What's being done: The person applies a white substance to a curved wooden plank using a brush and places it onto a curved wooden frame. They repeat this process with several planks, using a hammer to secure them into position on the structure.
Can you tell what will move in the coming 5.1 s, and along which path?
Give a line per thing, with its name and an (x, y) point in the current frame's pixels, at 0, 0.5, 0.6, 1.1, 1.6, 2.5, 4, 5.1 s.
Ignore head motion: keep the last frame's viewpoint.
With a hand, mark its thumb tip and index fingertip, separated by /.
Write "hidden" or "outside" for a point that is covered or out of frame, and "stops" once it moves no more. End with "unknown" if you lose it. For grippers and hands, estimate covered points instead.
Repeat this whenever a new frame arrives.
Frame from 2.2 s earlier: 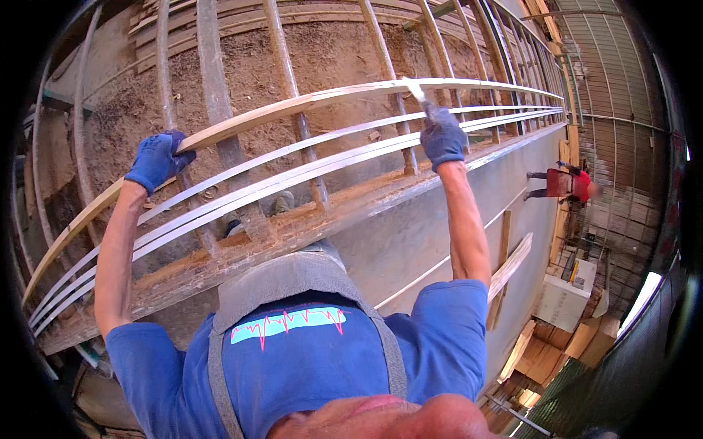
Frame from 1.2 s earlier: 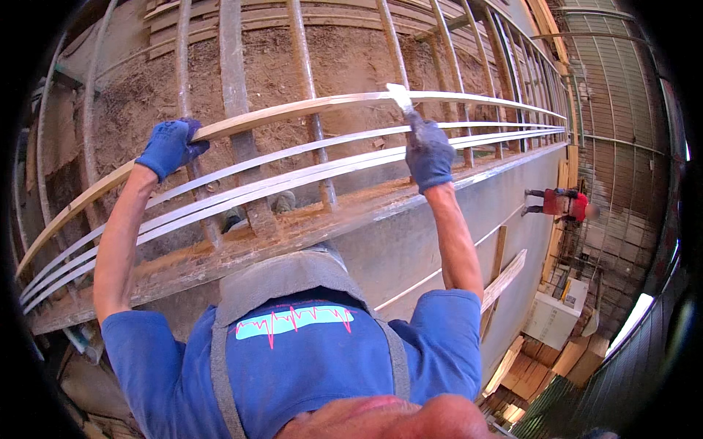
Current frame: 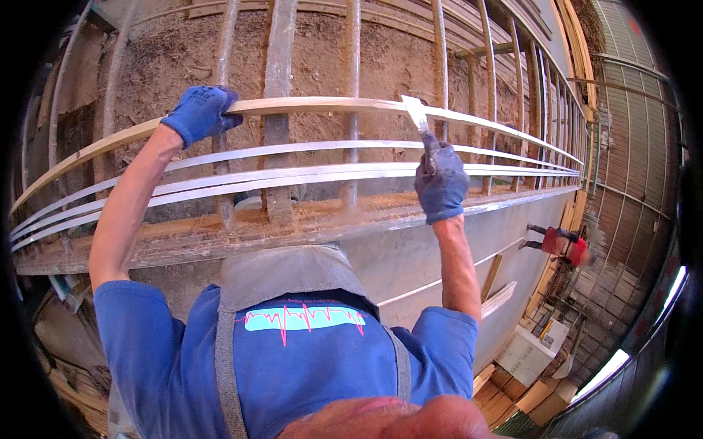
metal putty knife: (422, 124) (432, 122) (428, 132) (384, 129) (406, 138) (454, 138) (460, 169) (432, 123)
single long wooden plank: (324, 104) (324, 104) (327, 105) (326, 104) (344, 106) (356, 104) (343, 121) (323, 122)
left hand: (236, 120)/(228, 109) (235, 120)/(228, 107) (237, 118)/(231, 106) (236, 120)/(228, 108) (236, 121)/(231, 108) (234, 119)/(231, 107) (224, 149)/(231, 111) (237, 153)/(238, 114)
right hand: (430, 157)/(425, 135) (441, 154)/(438, 136) (437, 158)/(434, 142) (396, 168)/(390, 143) (420, 168)/(416, 150) (458, 160)/(459, 144) (473, 193)/(473, 183) (443, 116)/(449, 123)

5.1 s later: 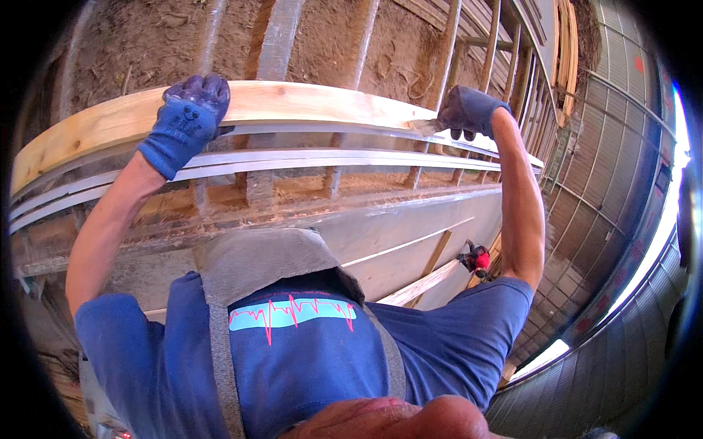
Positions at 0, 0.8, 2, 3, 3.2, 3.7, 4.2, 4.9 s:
metal putty knife: (431, 125) (443, 183) (475, 144) (443, 10) (474, 13) (499, 114) (112, 127) hidden
single long wooden plank: (319, 104) (361, 85) (358, 61) (341, 49) (358, 40) outside hidden hidden
left hand: (215, 128)/(222, 83) (229, 81)/(218, 67) (151, 78)/(170, 10) (99, 74)/(102, 20) (142, 55)/outside (359, 12)/outside (123, 280)/(115, 276) (116, 307)/(118, 302)
right hand: (444, 121)/(448, 129) (445, 206)/(438, 202) (460, 161)/(452, 149) (434, 37)/(435, 44) (461, 31)/(460, 38) (484, 129)/(468, 120) (141, 142)/(135, 153) unknown

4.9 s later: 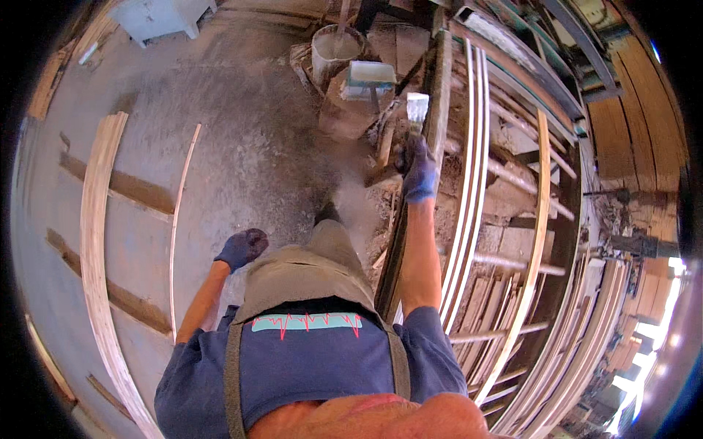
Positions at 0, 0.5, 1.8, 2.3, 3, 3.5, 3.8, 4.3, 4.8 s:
metal putty knife: (416, 121) (371, 61) hidden hidden hidden hidden hidden hidden hidden
bundle of long wooden planks: (108, 296) (108, 296) (108, 296) (108, 296) (108, 296) (108, 296) (108, 296) (114, 147) (112, 160)
left hand: (265, 243)/(262, 237) (230, 254)/(231, 257) (170, 87)/(171, 94) (150, 106)/(155, 110) (160, 85)/(167, 82) (107, 124)/(112, 120) (93, 126)/(99, 124) (113, 141)/(122, 138) (120, 131)/(126, 135)
right hand: (420, 139)/(409, 137) (383, 107)/(385, 102) (314, 66)/(310, 67) (135, 8)/(129, 12) (90, 58)/(93, 61) (113, 76)/(118, 75) (106, 92)/(112, 91) (114, 115)/(117, 115) (115, 112)/(117, 114)

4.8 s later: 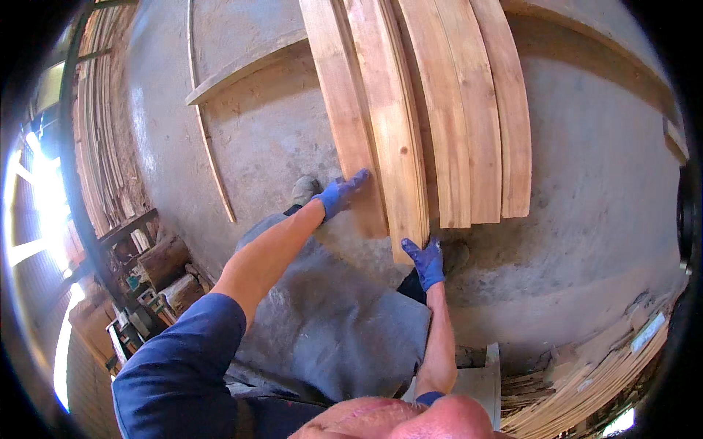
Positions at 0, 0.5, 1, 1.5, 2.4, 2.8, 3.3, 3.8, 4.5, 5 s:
bundle of long wooden planks: (373, 110) (331, 120) (338, 115) (345, 131) (158, 141) (67, 155) (49, 109) (55, 167) (60, 178) (62, 209)
left hand: (362, 192)/(358, 181) (350, 273)/(356, 252) (353, 198)/(356, 193) (347, 166)/(367, 171) (209, 245)/(234, 242) (157, 266)/(176, 262) (171, 325)/(188, 330) (140, 312)/(150, 312) (101, 258)/(110, 260) (84, 273)/(91, 276)
right hand: (404, 242)/(425, 230) (369, 302)/(393, 280) (363, 233)/(396, 212) (358, 223)/(395, 205) (205, 329)/(234, 303) (150, 355)/(164, 334) (86, 110)/(103, 123) (67, 172)/(78, 172) (86, 213)/(92, 211) (80, 241)/(80, 237)

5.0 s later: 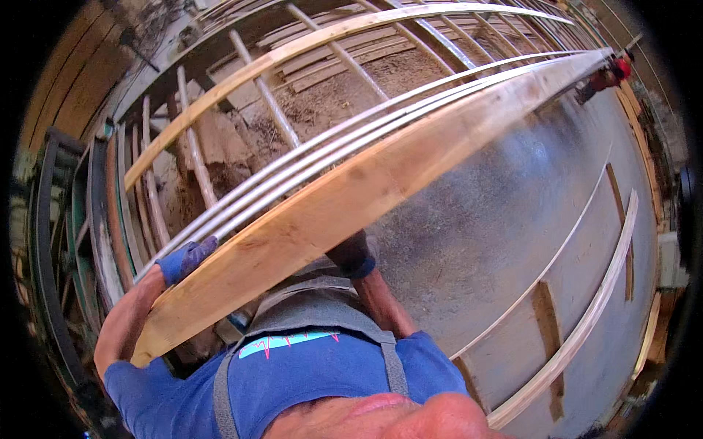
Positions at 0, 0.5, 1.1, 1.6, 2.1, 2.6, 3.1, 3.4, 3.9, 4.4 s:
bundle of long wooden planks: (423, 151) (353, 80) (247, 117) (305, 138) (410, 97) (425, 91) (417, 96) (407, 92) (412, 90) (410, 85)
left hand: (218, 243)/(217, 262) (175, 146)/(182, 149) (215, 114)/(211, 123) (231, 154)/(225, 165) (231, 174)/(226, 176) (195, 202)/(189, 192) (206, 199)/(197, 191) (202, 196)/(201, 195) (210, 176)/(210, 192) (229, 174)/(227, 191)
right hand: (322, 230)/(324, 208) (287, 143)/(276, 151) (275, 78)/(273, 68) (311, 101)/(322, 101) (302, 122)/(322, 125) (279, 128)/(300, 134) (275, 143)/(298, 144) (304, 139)/(317, 146) (311, 143)/(316, 151) (301, 124)/(309, 134)

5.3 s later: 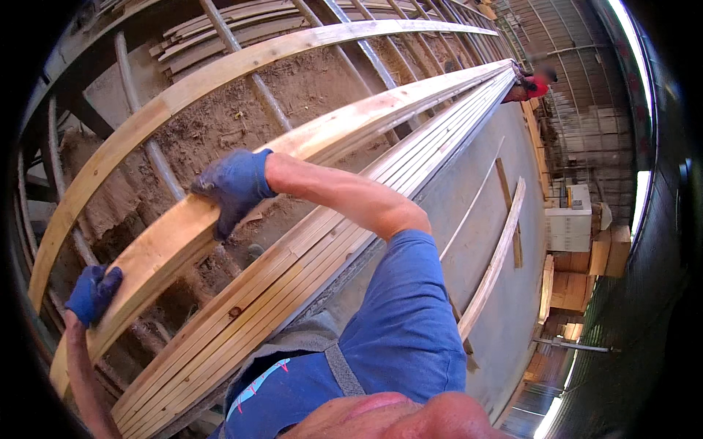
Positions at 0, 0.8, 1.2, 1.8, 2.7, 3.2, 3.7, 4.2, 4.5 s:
bundle of long wooden planks: (351, 187) (377, 184) (249, 301) (180, 356) (212, 323) (347, 227) (333, 206) (307, 219) (303, 249)
left hand: (115, 274)/(109, 284) (162, 315)/(143, 301) (173, 331)/(146, 319) (105, 429)/(104, 429) (115, 407)/(111, 405) (113, 356)/(101, 345) stops
right hand: (225, 236)/(207, 199) (240, 251)/(248, 222) (250, 245)/(256, 230) (150, 285)/(163, 278) (183, 274)/(185, 267) (160, 320)/(176, 298) (154, 321)/(163, 299) (320, 261)/(332, 246) (342, 243)/(354, 231)

